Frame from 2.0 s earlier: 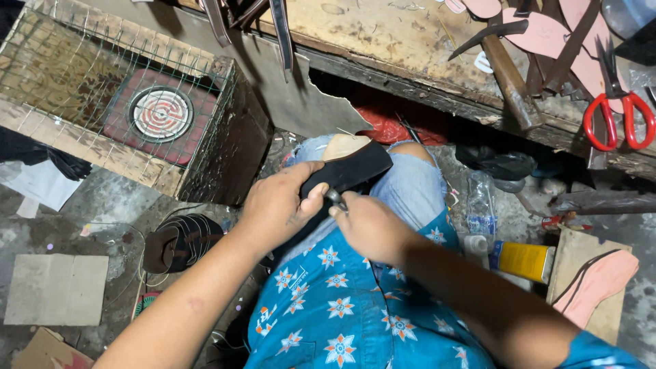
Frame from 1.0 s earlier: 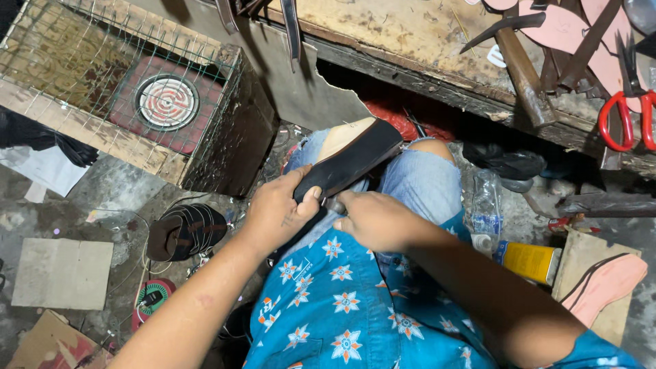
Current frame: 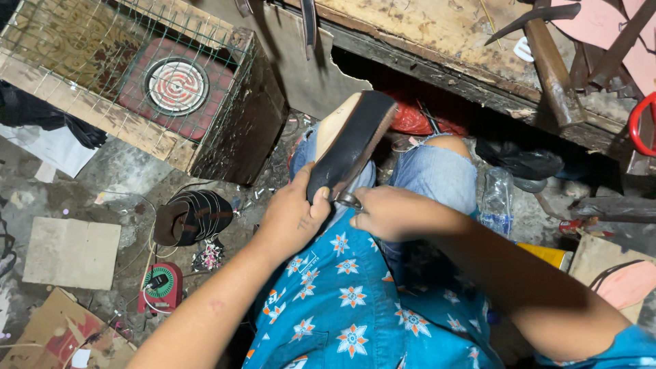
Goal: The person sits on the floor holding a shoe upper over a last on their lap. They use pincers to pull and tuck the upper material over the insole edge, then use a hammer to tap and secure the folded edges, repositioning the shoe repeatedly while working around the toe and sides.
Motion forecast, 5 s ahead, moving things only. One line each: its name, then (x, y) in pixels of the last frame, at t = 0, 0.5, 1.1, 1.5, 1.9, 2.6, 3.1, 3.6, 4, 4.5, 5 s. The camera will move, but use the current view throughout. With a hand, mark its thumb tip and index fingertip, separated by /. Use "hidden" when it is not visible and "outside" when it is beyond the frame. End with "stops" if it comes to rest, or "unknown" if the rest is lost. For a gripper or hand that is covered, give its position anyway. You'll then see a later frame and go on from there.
black shoe upper on a wooden last: (345, 150) (342, 147) (343, 149) (356, 192) (410, 163) (370, 167) (371, 170) (372, 169) (375, 171) (374, 173) (391, 184)
metal pincers with grey handles: (351, 202) (348, 203) (424, 102) (436, 26) (445, 40) stops
wooden-handled cobbler's hammer: (549, 64) (549, 64) (549, 64) (549, 64) (540, 55) (591, 260) (492, 222) (491, 206) (542, 209) (482, 209) (512, 210)
left hand: (325, 192)/(311, 161) (332, 201)/(306, 165) (320, 200)/(303, 161) (343, 172)/(322, 162) (413, 179)/(405, 128) (373, 168)/(376, 168) (376, 171)/(379, 169) (376, 170)/(378, 168) (375, 174)/(379, 170) (379, 174)/(380, 167) (418, 183)/(427, 150)
right hand: (355, 223)/(363, 205) (346, 218)/(361, 233) (415, 134)/(431, 118) (417, 52)/(444, 17) (517, 86)/(549, 58) (491, 238)/(484, 240) (460, 232)/(472, 232) (476, 234)/(472, 246) (503, 228)/(489, 246) (463, 229)/(464, 241) (484, 227)/(480, 223)

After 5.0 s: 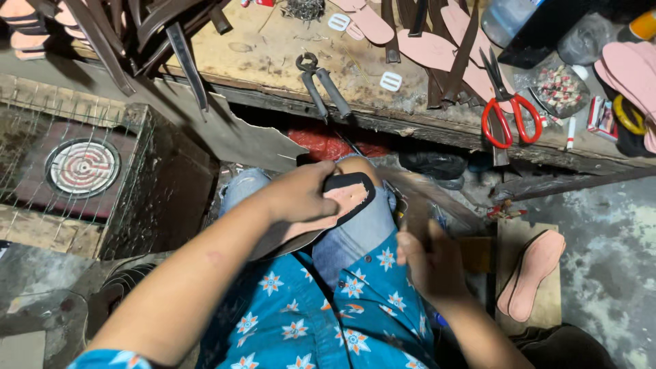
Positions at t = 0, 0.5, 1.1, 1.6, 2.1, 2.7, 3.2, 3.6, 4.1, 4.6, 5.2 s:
black shoe upper on a wooden last: (316, 215) (253, 202) (210, 208) (202, 180) (225, 165) (250, 188) (265, 224) (279, 224) (275, 229) (244, 206) (258, 225)
wooden-handled cobbler's hammer: (418, 215) (395, 180) (323, 167) (401, 82) (398, 96) stops
left hand: (338, 209)/(341, 177) (254, 204)/(257, 171) (208, 219)/(195, 177) (204, 186)/(175, 151) (228, 172)/(204, 140) (204, 192)/(219, 151) (246, 225)/(265, 204) (253, 223)/(276, 205) (249, 230)/(273, 215) (211, 197)/(228, 187) (215, 187)/(251, 185)
right hand: (405, 235)/(403, 232) (397, 208)/(397, 171) (325, 189)/(329, 143) (404, 100)/(405, 64) (284, 174)/(287, 154) (304, 194)/(289, 200) (298, 209)/(294, 202) (316, 202)/(316, 209) (317, 233)/(315, 235) (324, 220)/(305, 214) (302, 279)/(292, 206)

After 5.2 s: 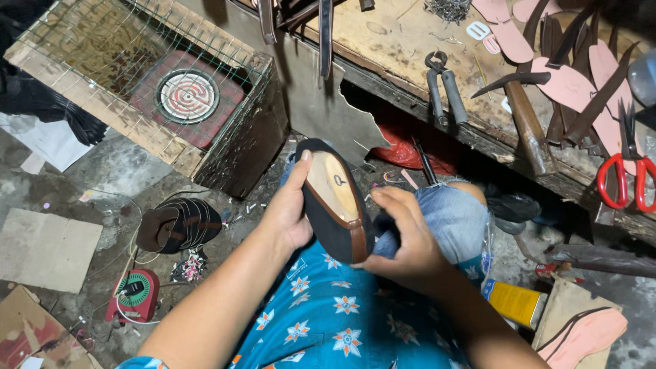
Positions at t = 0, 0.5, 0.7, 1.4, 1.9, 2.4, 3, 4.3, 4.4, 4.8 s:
black shoe upper on a wooden last: (334, 201) (343, 207) (340, 172) (336, 218) (346, 223) (344, 214) (332, 195) (365, 187) (361, 187) (355, 144)
metal pincers with grey handles: (444, 87) (444, 87) (444, 87) (444, 87) (444, 87) (444, 87) (440, 82) (437, 242) (439, 242) (378, 170)
left hand: (305, 153)/(335, 162) (308, 194)/(325, 233) (323, 225)/(293, 150) (346, 194)/(348, 140) (367, 216)/(371, 148) (372, 225)/(363, 144) (339, 230)/(339, 154) (409, 222)/(420, 183) (412, 218)/(428, 182) (361, 151)/(360, 99)
right hand: (360, 265)/(379, 194) (350, 244)/(368, 181) (336, 207)/(362, 143) (361, 184)/(360, 163) (372, 170)/(376, 167) (381, 194)/(379, 181) (428, 113)/(456, 77) (440, 281)/(443, 256) (445, 278)/(461, 264) (369, 184)/(386, 167)

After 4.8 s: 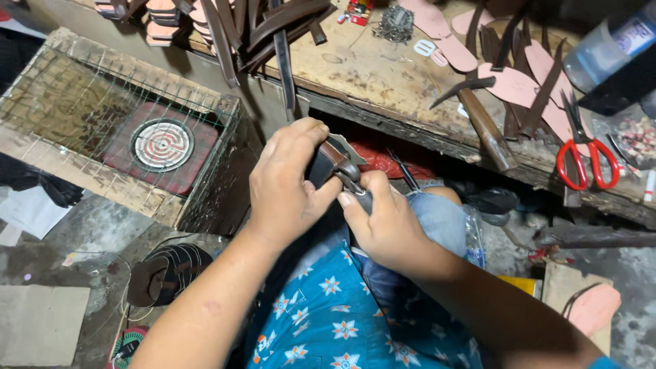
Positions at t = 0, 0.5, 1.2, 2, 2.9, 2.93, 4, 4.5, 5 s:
black shoe upper on a wooden last: (326, 169) (316, 168) (317, 198) (340, 222) (324, 198) (321, 198) (338, 173) (306, 183) (317, 223)
metal pincers with grey handles: (355, 188) (355, 207) (367, 255) (387, 254) (363, 237) (361, 235) (375, 205) (363, 250) (358, 270)
left hand: (334, 174)/(323, 128) (326, 186)/(326, 134) (326, 225)/(336, 174) (343, 249)/(366, 208) (333, 224)/(338, 184) (333, 221)/(337, 181) (346, 200)/(362, 141) (307, 202)/(297, 129) (324, 249)/(310, 177)
right hand: (348, 203)/(362, 183) (350, 223)/(336, 200) (382, 242)/(347, 243) (394, 282)/(382, 266) (347, 249)/(353, 226) (346, 244)/(353, 222) (382, 228)/(384, 192) (364, 267)/(347, 230) (367, 279)/(355, 253)

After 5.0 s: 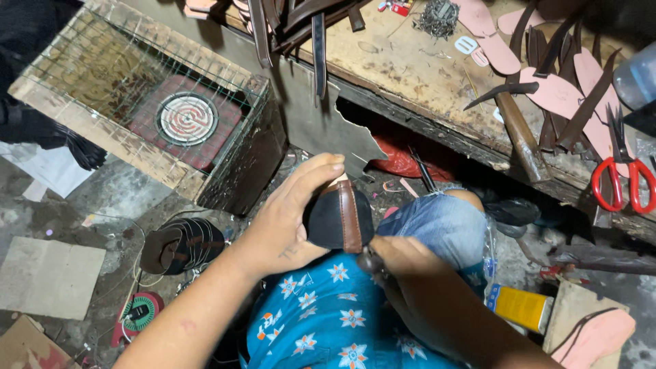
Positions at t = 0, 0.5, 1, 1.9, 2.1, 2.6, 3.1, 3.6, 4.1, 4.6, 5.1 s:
black shoe upper on a wooden last: (338, 215) (344, 251) (341, 183) (340, 239) (340, 253) (331, 220) (335, 226) (367, 298) (361, 304) (344, 223) (320, 229)
metal pincers with grey handles: (374, 266) hidden hidden hidden hidden hidden hidden hidden hidden hidden (473, 325)
wooden-handled cobbler's hammer: (519, 130) (519, 130) (519, 130) (519, 130) (519, 130) (519, 130) (519, 130) (519, 130) (519, 130) (519, 130) (510, 109)
left hand: (341, 242)/(336, 168) (347, 274)/(354, 201) (345, 228)/(328, 174) (339, 234)/(350, 223) (342, 259)/(350, 243) (323, 186)/(329, 175) (327, 209)/(342, 161) (368, 324)/(379, 249) (368, 332)/(365, 258) (322, 211)/(312, 175) (277, 178)/(321, 165)
right hand: (380, 276)/(371, 249) (436, 300)/(424, 260) (370, 221)/(378, 194) (349, 296)/(362, 236) (353, 313)/(367, 252) (354, 246)/(352, 218) (368, 202)/(349, 196) (384, 270)/(345, 237) (364, 265)/(341, 247) (377, 190)/(350, 181) (473, 138)/(509, 112)

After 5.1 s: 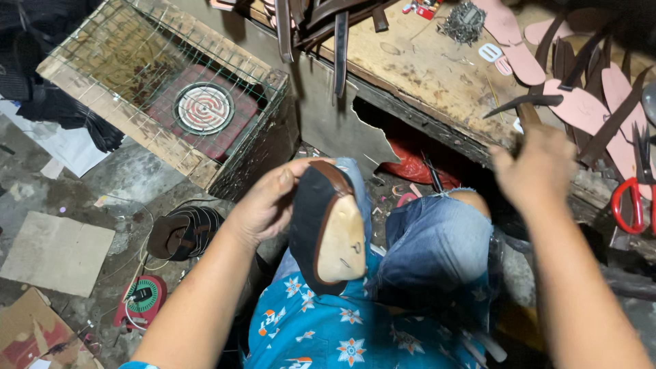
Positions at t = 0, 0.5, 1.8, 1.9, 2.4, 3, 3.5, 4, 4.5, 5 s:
black shoe upper on a wooden last: (328, 228) (317, 219) (304, 217) (304, 213) (388, 191) (390, 195) (388, 198) (388, 202) (393, 195) (395, 197)
metal pincers with grey handles: (480, 346) (480, 346) (480, 346) (477, 340) (466, 319) (454, 296) (376, 229) (372, 240) (368, 224) (397, 224)
wooden-handled cobbler's hammer: (531, 121) (498, 180) (502, 124) (511, 139) stops
left hand: (289, 173)/(334, 164) (274, 146)/(325, 154) (271, 147)/(287, 166) (270, 144)/(285, 168) (339, 207)/(328, 187) (349, 208)/(358, 187) (348, 220)/(360, 199) (347, 226)/(360, 207) (363, 207)/(370, 179) (367, 216)/(377, 185)
right hand: (489, 148)/(529, 124) (474, 197)/(473, 193) (464, 174)/(475, 153) (376, 263)/(372, 223) (453, 199)/(452, 171) (433, 300)/(441, 287) (371, 245)/(382, 226) (378, 257)/(381, 243) (371, 240)/(381, 232) (401, 239)/(413, 232)

